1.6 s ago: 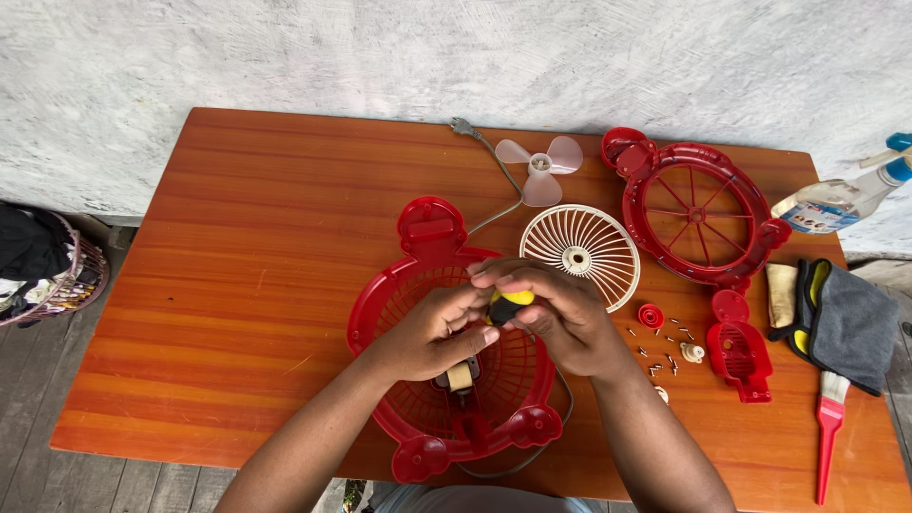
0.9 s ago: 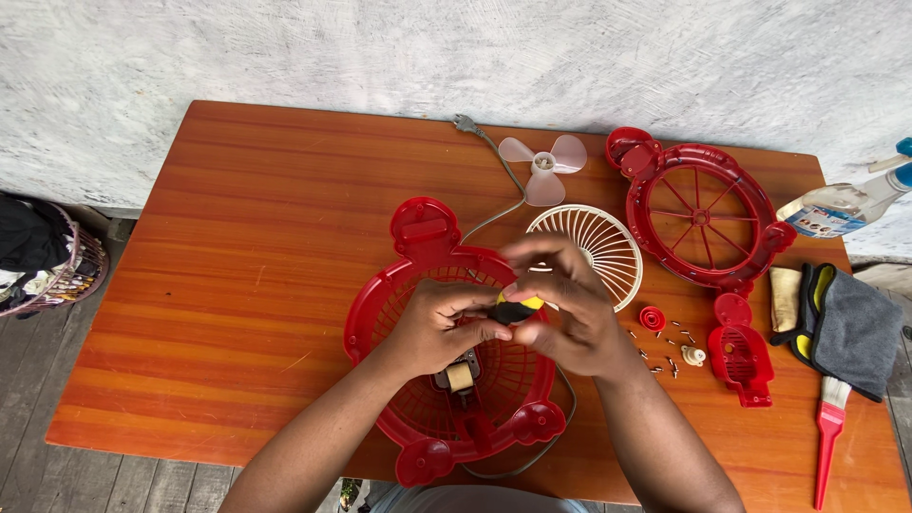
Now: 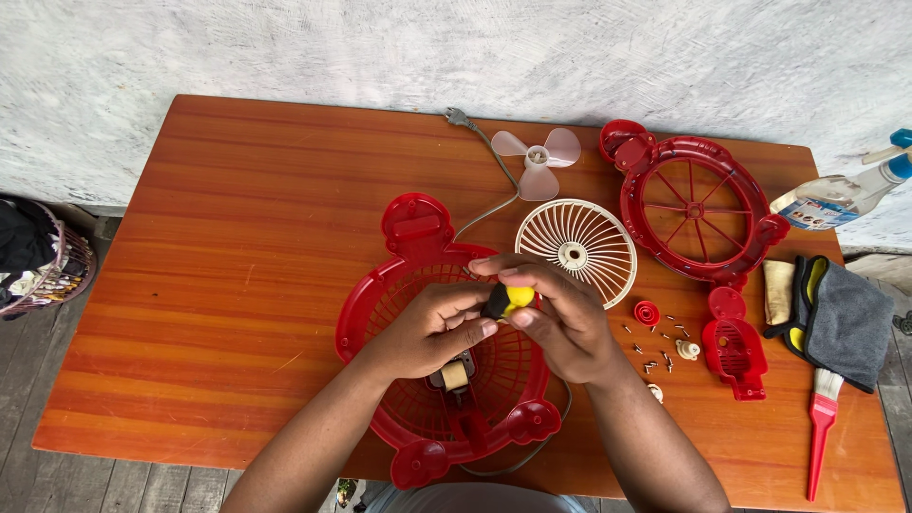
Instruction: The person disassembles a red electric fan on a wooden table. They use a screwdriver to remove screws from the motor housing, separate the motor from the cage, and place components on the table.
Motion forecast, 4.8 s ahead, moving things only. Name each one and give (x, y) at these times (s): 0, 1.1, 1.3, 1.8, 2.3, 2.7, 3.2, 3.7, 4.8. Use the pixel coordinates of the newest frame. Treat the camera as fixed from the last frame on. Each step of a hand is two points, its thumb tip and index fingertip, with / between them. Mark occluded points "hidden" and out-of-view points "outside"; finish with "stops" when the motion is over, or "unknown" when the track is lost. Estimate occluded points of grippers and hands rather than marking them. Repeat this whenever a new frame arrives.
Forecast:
yellow and black screwdriver: (507, 301) (510, 307) (506, 296) (504, 310) (505, 300) (504, 301) (508, 302) (506, 299) (460, 287)
left hand: (498, 332)/(513, 308) (497, 332)/(510, 298) (504, 331)/(491, 305) (504, 331)/(499, 300) (510, 334)/(488, 305) (505, 331)/(511, 300) (506, 334)/(507, 295) (485, 321)/(497, 302) (491, 308)/(484, 294)
right hand: (515, 316)/(503, 281) (505, 358)/(509, 301) (484, 327)/(509, 297) (478, 330)/(488, 279) (494, 317)/(504, 291) (478, 339)/(505, 286) (487, 340)/(514, 301) (485, 332)/(522, 265) (475, 336)/(465, 309)

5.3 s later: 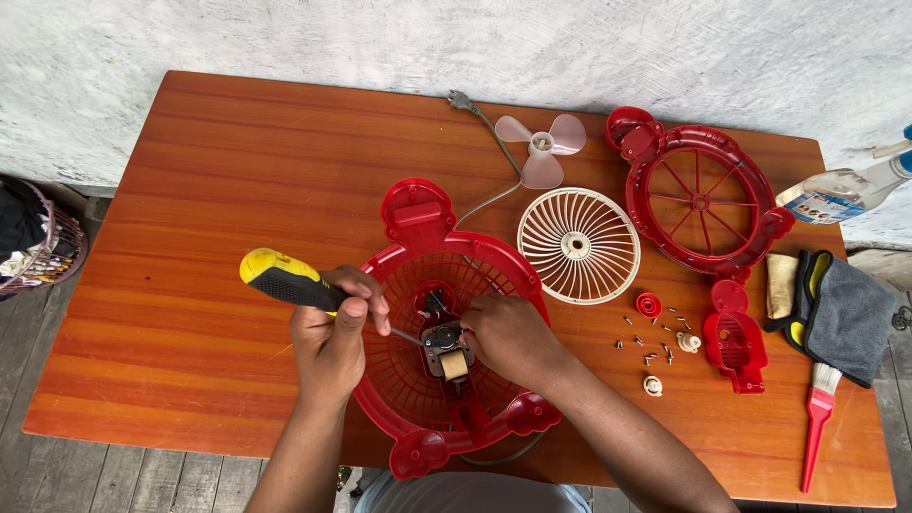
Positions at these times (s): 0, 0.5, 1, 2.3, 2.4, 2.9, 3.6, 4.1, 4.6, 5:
yellow and black screwdriver: (316, 291) (317, 299) (333, 301) (376, 339) (376, 340) (387, 338) (383, 340) (390, 341) (399, 338) (471, 364)
long metal screw: hidden hidden hidden (653, 353) (654, 359) (590, 335) stops
left hand: (357, 305)/(363, 295) (356, 308)/(360, 302) (372, 311)/(377, 305) (421, 350)/(420, 337) (420, 350)/(419, 337) (430, 346)/(428, 333) (430, 347)/(424, 335) (435, 349)/(432, 336) (444, 348)/(440, 334) (507, 378)/(508, 310)
right hand: (463, 338)/(472, 336) (469, 331)/(469, 331) (463, 338)/(457, 333) (664, 370)/(664, 359) (663, 374)/(663, 364) (601, 353)/(600, 344) (723, 358)/(746, 341) (749, 372)/(748, 345) (748, 361)/(762, 335) (567, 391)/(583, 336)

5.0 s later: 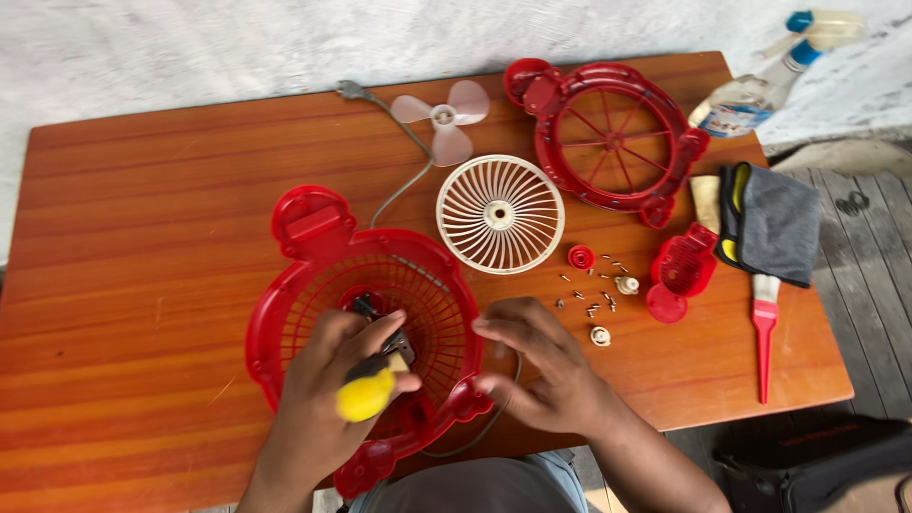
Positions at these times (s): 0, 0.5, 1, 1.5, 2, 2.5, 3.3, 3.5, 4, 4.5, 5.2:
yellow and black screwdriver: (369, 385) (360, 370) (355, 333) (350, 322) (298, 345) (273, 383) (294, 359) (303, 368) (307, 389) (274, 389) (270, 377)
red fan cage with motor: (366, 338) (366, 338) (359, 356) (361, 354) (348, 355) (331, 368) (328, 362) (333, 359) (339, 362) (287, 381) (313, 381)
left hand: (414, 388)/(397, 320) (370, 397)/(356, 344) (331, 364)/(340, 345) (342, 364)/(348, 350) (340, 368)/(342, 352) (326, 382)/(331, 354) (346, 377)/(334, 326) (341, 375)/(343, 351) (338, 357)/(335, 346) (244, 385)/(194, 370) (250, 341)/(246, 310)
right hand: (477, 384)/(478, 327) (340, 416)/(326, 343) (342, 360)/(338, 307) (335, 344)/(334, 290) (308, 388)/(273, 354) (277, 429)/(238, 367) (299, 389)/(271, 346) (310, 404)/(282, 355) (327, 401)/(289, 396) (283, 406)/(261, 401) (291, 391)/(258, 379)

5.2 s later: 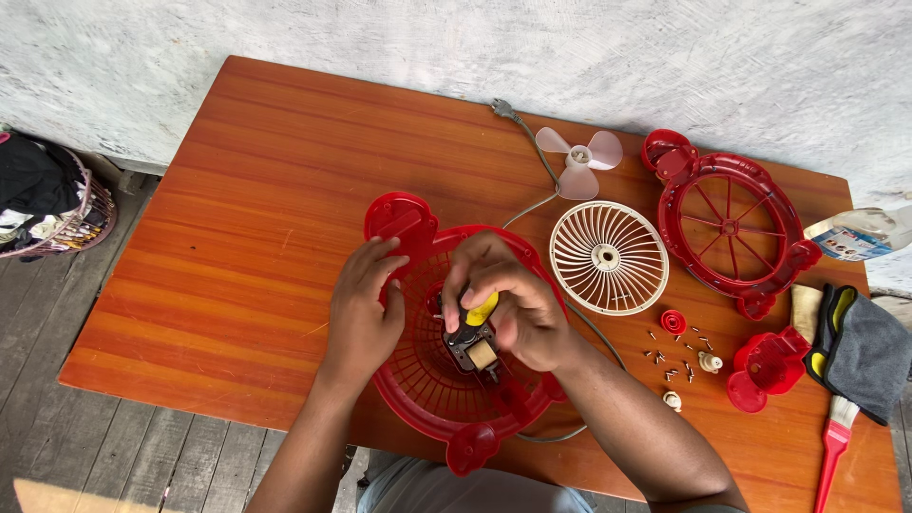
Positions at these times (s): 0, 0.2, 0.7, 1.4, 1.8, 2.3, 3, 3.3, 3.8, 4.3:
left hand: (393, 283)/(403, 256) (439, 323)/(452, 290) (476, 332)/(470, 290) (463, 331)/(477, 292) (469, 327)/(472, 291) (476, 332)/(487, 306) (483, 327)/(478, 285) (464, 334)/(470, 306) (473, 330)/(471, 298) (470, 337)/(475, 315)
right hand: (492, 327)/(466, 307) (467, 351)/(463, 296) (465, 330)/(465, 274) (475, 325)/(461, 293) (486, 309)/(463, 288) (480, 327)/(459, 298) (454, 340)/(446, 300) (480, 327)/(446, 276) (462, 334)/(451, 296) (447, 333)/(443, 277)

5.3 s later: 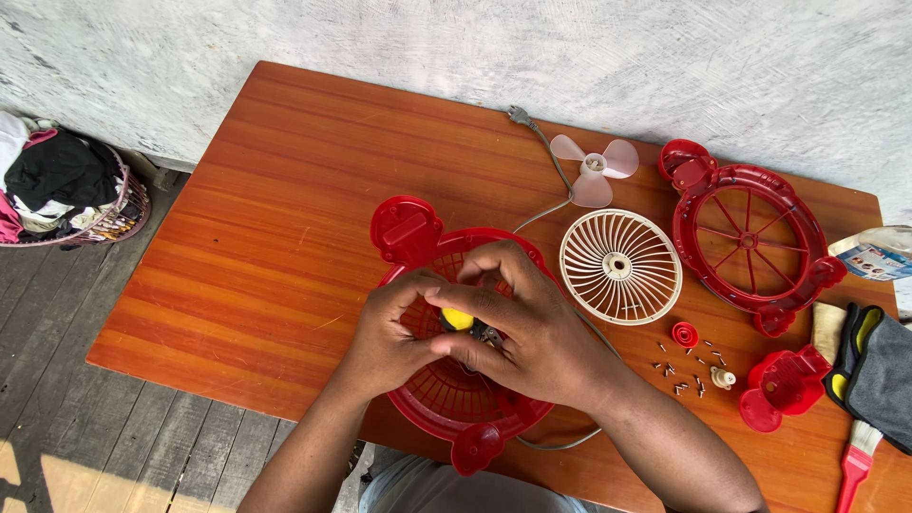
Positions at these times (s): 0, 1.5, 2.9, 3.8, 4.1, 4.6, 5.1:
yellow and black screwdriver: (456, 318) (464, 298) (452, 314) (427, 315) (432, 311) (443, 313) (482, 301)
left hand: (470, 342)/(462, 299) (473, 341)/(479, 304) (476, 338)/(477, 303) (472, 330)/(470, 320) (483, 324)/(473, 314) (489, 329)/(476, 326) (486, 328)/(487, 326)
right hand: (443, 352)/(430, 292) (446, 330)/(443, 264) (436, 348)/(434, 283) (447, 345)/(425, 285) (420, 364)/(440, 293) (419, 362)/(441, 285) (436, 320)/(464, 243)

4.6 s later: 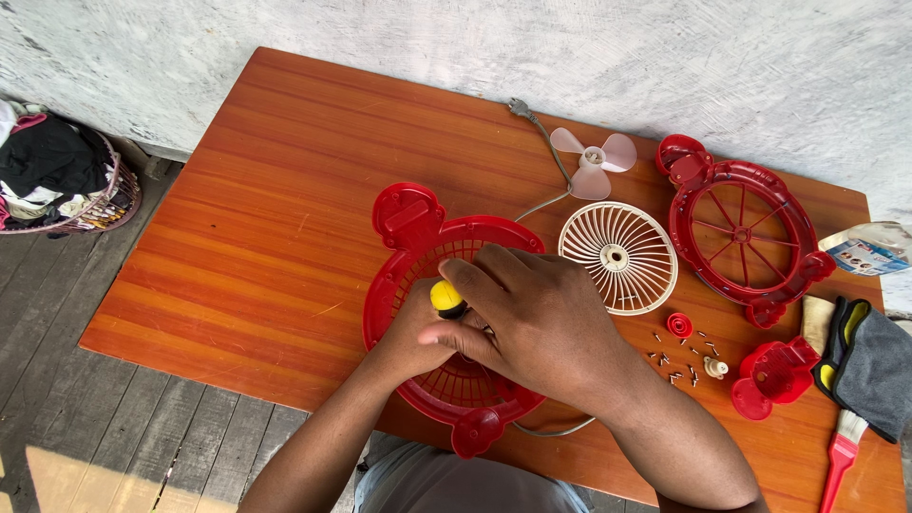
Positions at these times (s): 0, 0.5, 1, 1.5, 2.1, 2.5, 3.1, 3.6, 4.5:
yellow and black screwdriver: (449, 299) (488, 288) (469, 278) (468, 293) (473, 296) (533, 282) (623, 299) (603, 296) (589, 319)
left hand: (493, 318)/(480, 315) (490, 316)/(491, 314) (474, 314)/(481, 309) (481, 319)/(484, 312) (481, 322)/(479, 316) (465, 328)/(479, 297) (458, 335)/(447, 339) (468, 348)/(454, 327) (479, 329)/(471, 321)
right hand: (429, 344)/(450, 270) (446, 303)/(474, 228) (463, 308)/(477, 239) (474, 310)/(453, 250) (486, 328)/(442, 245) (492, 289)/(512, 244) (619, 265)/(647, 248) (606, 259)/(626, 245) (593, 275)/(605, 269)

